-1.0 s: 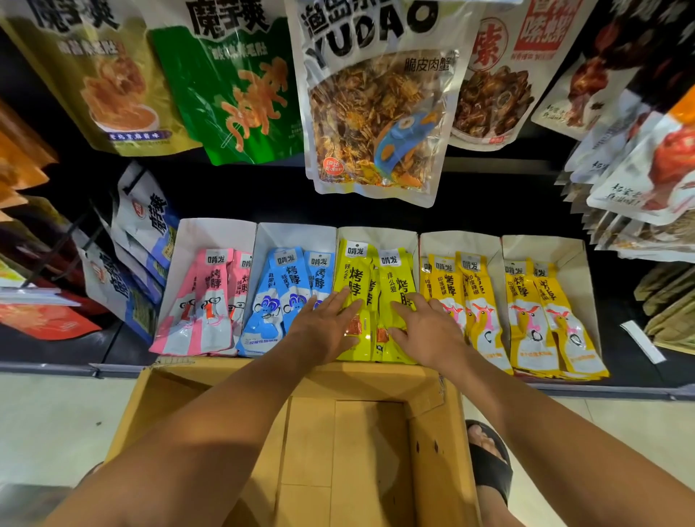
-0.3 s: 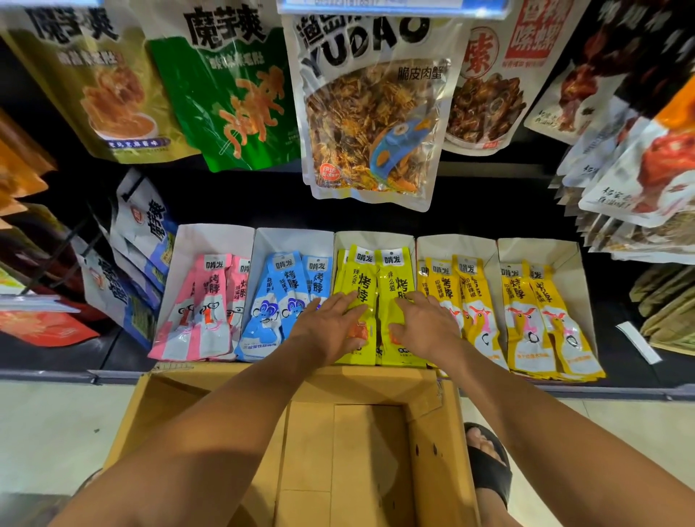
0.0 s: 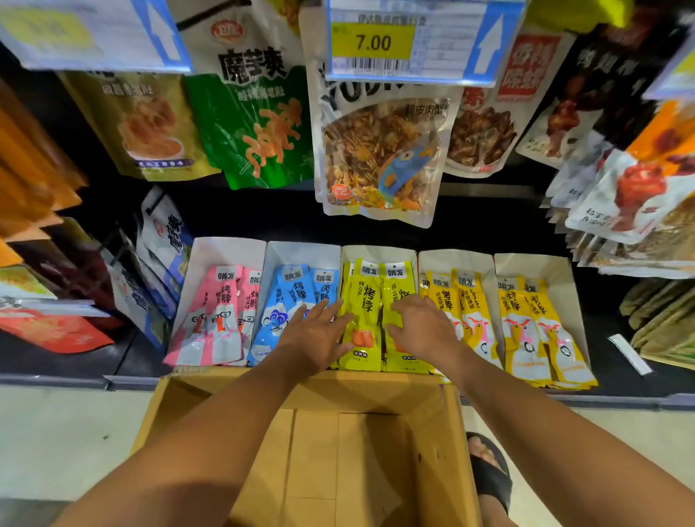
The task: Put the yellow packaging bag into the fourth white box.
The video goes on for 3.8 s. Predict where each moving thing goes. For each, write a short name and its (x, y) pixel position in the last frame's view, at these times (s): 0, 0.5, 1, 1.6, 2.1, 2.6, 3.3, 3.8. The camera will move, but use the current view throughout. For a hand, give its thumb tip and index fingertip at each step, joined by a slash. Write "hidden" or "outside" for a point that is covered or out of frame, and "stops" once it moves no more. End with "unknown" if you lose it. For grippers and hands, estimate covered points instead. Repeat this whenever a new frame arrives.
blue snack packet: (323, 300) (323, 300) (316, 308) (309, 314) (314, 312) (310, 310) stops
pink snack packet: (223, 314) (223, 314) (223, 314) (223, 314) (223, 314) (223, 308) (238, 313) (249, 315)
left hand: (352, 342)/(351, 309) (276, 352)/(277, 332) (274, 351)/(279, 342) (276, 351)/(278, 321) (275, 356)/(284, 324) (232, 335)/(235, 315) (180, 355)/(193, 322) (177, 355)/(198, 328)
right hand: (388, 325)/(394, 305) (323, 330)/(328, 303) (307, 336)/(289, 317) (302, 344)/(306, 311) (305, 345)/(311, 310) (271, 331)/(277, 301) (231, 322)/(225, 307) (237, 329)/(241, 313)

